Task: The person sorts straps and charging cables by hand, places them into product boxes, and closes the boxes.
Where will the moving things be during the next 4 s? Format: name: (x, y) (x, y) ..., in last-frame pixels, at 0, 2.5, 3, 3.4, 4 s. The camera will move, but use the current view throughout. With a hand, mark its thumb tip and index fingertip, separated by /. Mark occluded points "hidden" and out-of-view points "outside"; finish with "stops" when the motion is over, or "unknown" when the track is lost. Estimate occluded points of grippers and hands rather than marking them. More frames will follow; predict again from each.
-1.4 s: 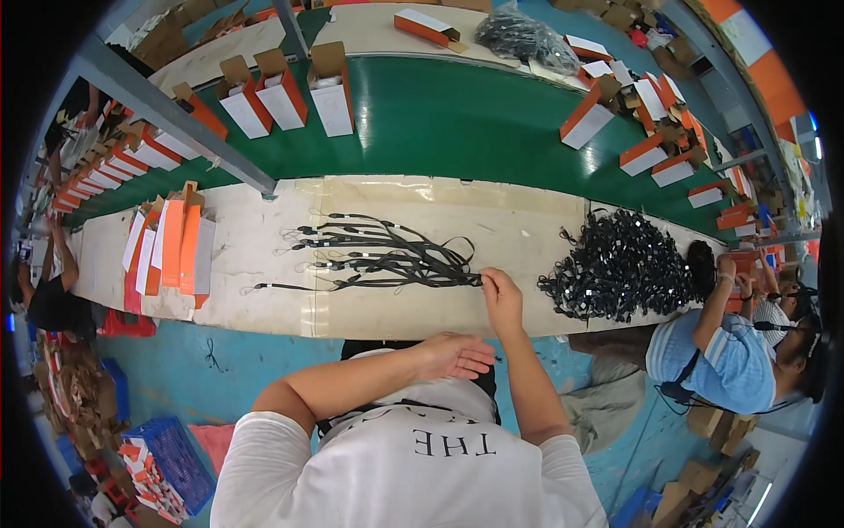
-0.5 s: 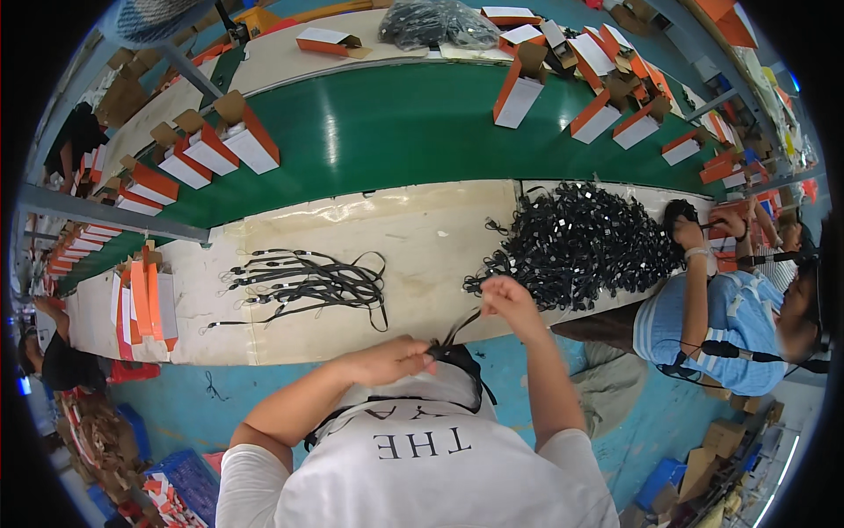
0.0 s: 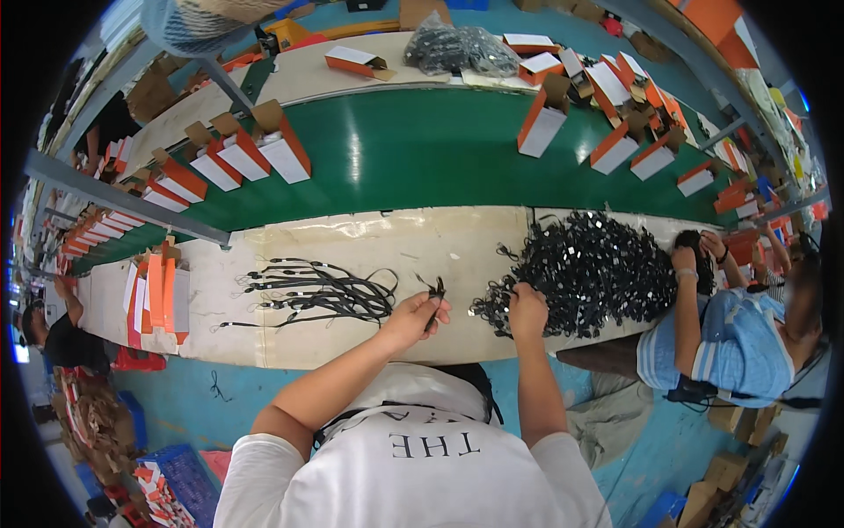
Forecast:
black lanyard strap: hidden hidden hidden (371, 304) (467, 355)
orange and white product box: (281, 145) (322, 144) (299, 140) (350, 121) (350, 121)
left hand: (437, 300)/(448, 311) (324, 303)/(312, 285) (324, 319)/(317, 302) (388, 335)/(401, 345) (437, 372)/(437, 384)
right hand: (513, 292)/(520, 289) (324, 123)/(326, 118) (328, 152)/(326, 149) (410, 321)/(408, 318) (512, 316)/(513, 315)

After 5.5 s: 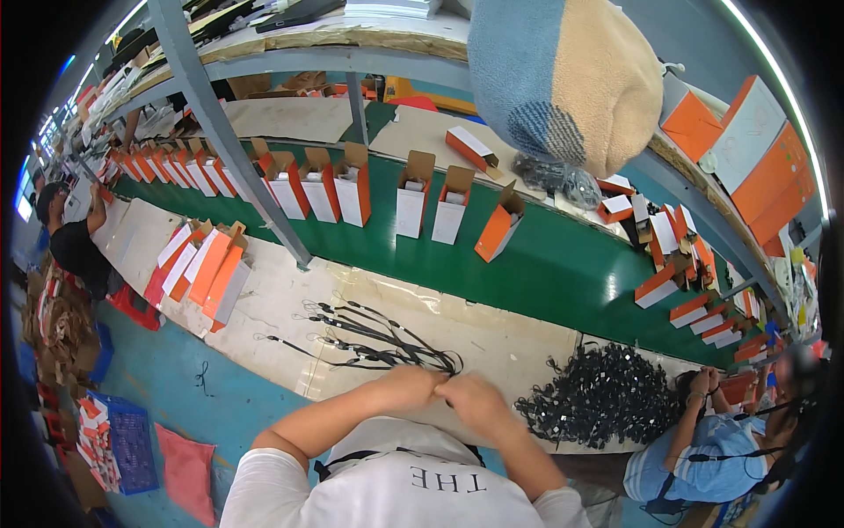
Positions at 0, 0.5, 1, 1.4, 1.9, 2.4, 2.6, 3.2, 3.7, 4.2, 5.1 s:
black lanyard strap: (446, 385) (486, 249) (468, 198) hidden hidden hidden hidden hidden hidden hidden hidden
black lanyard strap: hidden hidden hidden hidden hidden (468, 370) (486, 416) (488, 416) (494, 371) (482, 395) (463, 354)
coiled black charging cable: hidden hidden hidden hidden hidden hidden hidden (551, 388) (501, 390) (472, 400) (457, 362)
orange and white product box: (451, 211) (451, 211) (460, 216) (465, 216) (472, 214) (510, 225) stops
left hand: (445, 370)/(437, 372) (443, 323)/(439, 299) (407, 351)/(407, 337) (402, 358)/(403, 344) (411, 389)/(414, 376) (478, 396)/(486, 408) (468, 375)/(482, 383) (476, 433)/(477, 442) (494, 378)/(501, 384) (477, 389)/(480, 381) (450, 362)/(458, 348)
right hand: (459, 384)/(453, 377) (486, 253)/(488, 243) (468, 208)/(472, 195) (475, 228)/(479, 212) (487, 232)/(480, 216) (493, 385)/(496, 382) (511, 462)/(514, 458) (551, 392)/(552, 386) (498, 404)/(499, 402) (493, 402)/(472, 389) (467, 355)/(454, 339)

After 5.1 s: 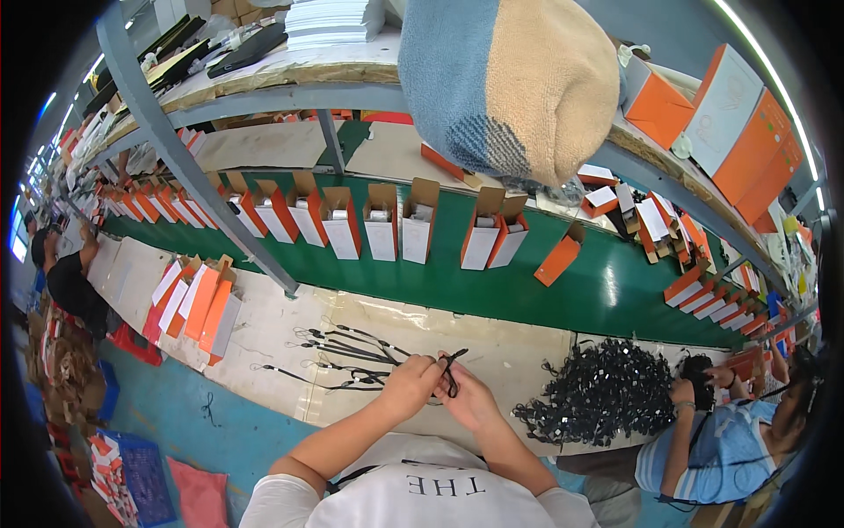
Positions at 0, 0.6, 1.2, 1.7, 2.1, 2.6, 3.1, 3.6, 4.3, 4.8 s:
black lanyard strap: (450, 371) (485, 287) (506, 232) hidden hidden hidden hidden hidden hidden hidden
black lanyard strap: hidden hidden hidden hidden (429, 376) (479, 439) (479, 414) (445, 355) (446, 350) (437, 320)
black lanyard strap: hidden hidden hidden hidden hidden hidden hidden (471, 323) (439, 338) (412, 350)
coiled black charging cable: (444, 379) (485, 288) (509, 229) hidden hidden hidden hidden hidden hidden hidden
coiled black charging cable: hidden hidden hidden hidden hidden hidden (562, 390) (538, 369) (449, 389) (460, 372)
left hand: (437, 380)/(444, 366) (423, 380)/(427, 356) (397, 397)/(397, 376) (395, 411)/(394, 389) (441, 407)/(451, 413) (451, 386)/(467, 392) (475, 411)/(471, 418) (435, 358)/(442, 342) (439, 349)/(460, 330) (406, 317)/(421, 305)
right hand: (454, 371)/(440, 357) (511, 234)/(510, 227) (504, 246)/(501, 239) (508, 236)/(506, 223) (457, 391)/(456, 386) (537, 490)/(540, 486) (557, 398)/(559, 391) (536, 376)/(541, 366) (467, 387)/(460, 379) (459, 368)/(452, 358)

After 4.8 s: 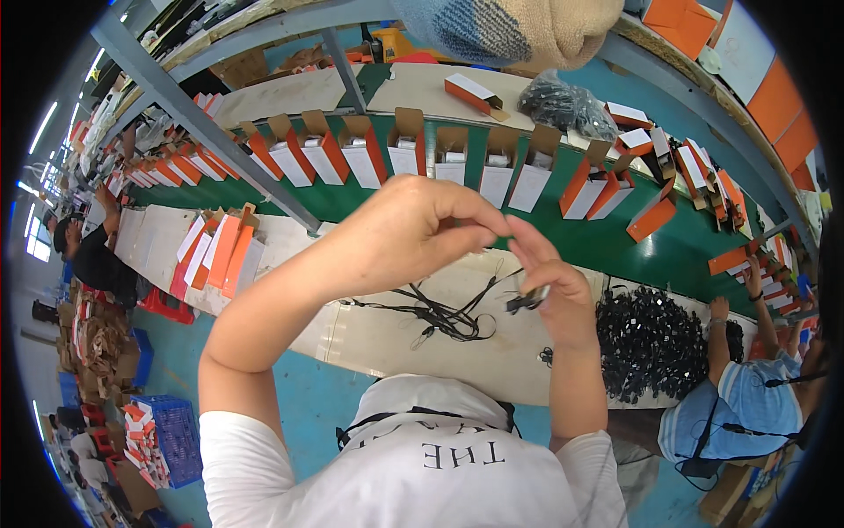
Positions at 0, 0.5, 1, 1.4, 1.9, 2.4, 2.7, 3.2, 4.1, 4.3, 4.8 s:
black lanyard strap: (508, 243) (457, 218) (511, 289) (506, 260) (471, 261) (423, 297) (450, 290) (505, 254) hidden hidden hidden
black lanyard strap: hidden hidden hidden hidden hidden hidden hidden hidden hidden (395, 324) (397, 382)
coiled black charging cable: (526, 301) (523, 284) (527, 263) (514, 249) (483, 254) (464, 275) (456, 286) (506, 257) hidden hidden hidden
left hand: (480, 237)/(495, 225) (383, 170)/(388, 148) (509, 261)/(539, 256) (494, 264)/(503, 271) (445, 278)/(450, 278) (424, 291)/(424, 284) (442, 292)/(446, 289) (478, 270)/(490, 240) (367, 320)/(365, 301) (389, 343)/(397, 346) (390, 316)/(402, 323)
right hand: (525, 296)/(518, 285) (530, 293)/(523, 285) (527, 276)/(529, 264) (492, 276)/(495, 242) (469, 282)/(464, 278) (442, 318)/(444, 310) (462, 323)/(455, 309) (501, 257)/(500, 242) (507, 213)/(512, 205) (434, 321)/(432, 317) (430, 429)/(428, 425)

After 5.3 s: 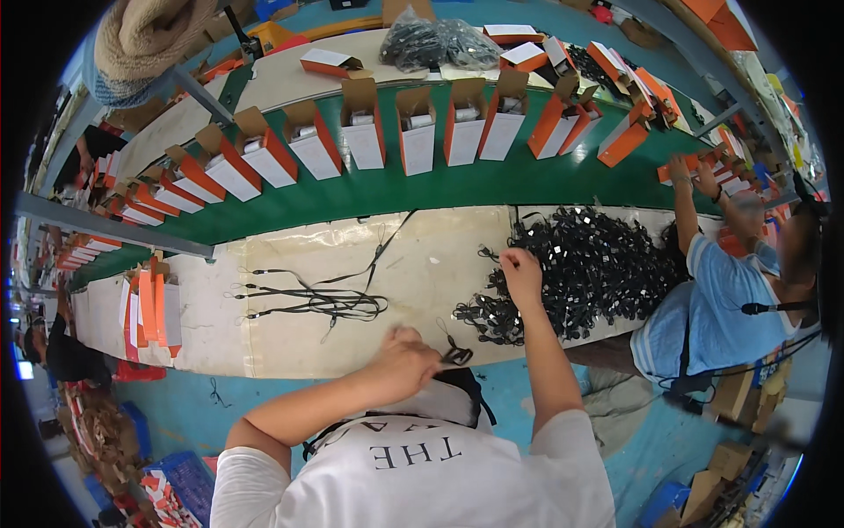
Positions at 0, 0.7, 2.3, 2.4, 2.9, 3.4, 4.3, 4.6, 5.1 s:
black lanyard strap: (454, 354) (401, 302) (353, 278) (349, 278) (392, 255) (451, 103) hidden hidden hidden
black lanyard strap: hidden hidden hidden hidden hidden hidden (289, 314) (325, 353) (322, 380)
coiled black charging cable: (493, 255) (410, 311) (350, 275) (349, 276) (390, 265) (451, 104) hidden hidden hidden
left hand: (438, 366)/(436, 368) (409, 311)/(419, 310) (339, 294)/(345, 296) (337, 285)/(343, 283) (379, 285)/(381, 275) (351, 275)/(356, 259) (313, 350)/(323, 350) (321, 329)/(348, 337) (292, 410)/(299, 429)
right hand: (500, 262)/(501, 261) (409, 298)/(405, 282) (369, 314)/(365, 303) (366, 318)/(362, 307) (389, 271)/(383, 257) (451, 111)/(457, 95) (336, 320)/(330, 313) (337, 378)/(337, 375) (366, 315)/(360, 311)

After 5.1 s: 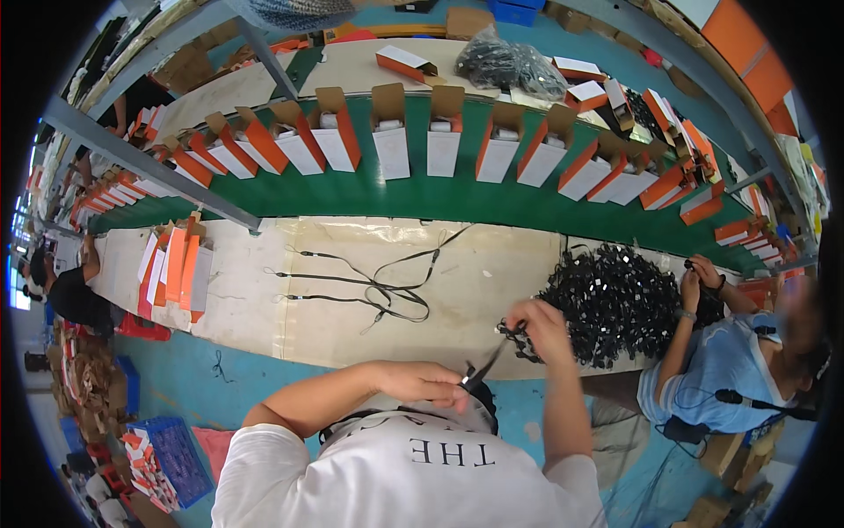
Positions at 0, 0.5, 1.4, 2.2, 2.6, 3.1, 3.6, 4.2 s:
black lanyard strap: (483, 367) (367, 326) (493, 339) (516, 304) (498, 274) (497, 315) (493, 275) (485, 225)
black lanyard strap: (435, 253) (459, 266) (468, 266) stops
coiled black charging cable: hidden hidden (494, 346) (516, 315) (503, 277) (505, 315) (498, 275) (480, 212)
left hand: (461, 396)/(455, 416) (369, 331)/(385, 339) (492, 322)/(503, 332) (515, 305)/(510, 322) (495, 282)/(492, 287) (498, 327)/(499, 342) (504, 290)/(498, 284) (459, 205)/(463, 206)
right hand: (522, 311)/(515, 307) (434, 306)/(432, 300) (505, 332)/(505, 328) (532, 293)/(497, 283) (513, 290)/(524, 277) (485, 349)/(466, 320) (487, 304)/(483, 295) (532, 298)/(519, 302)

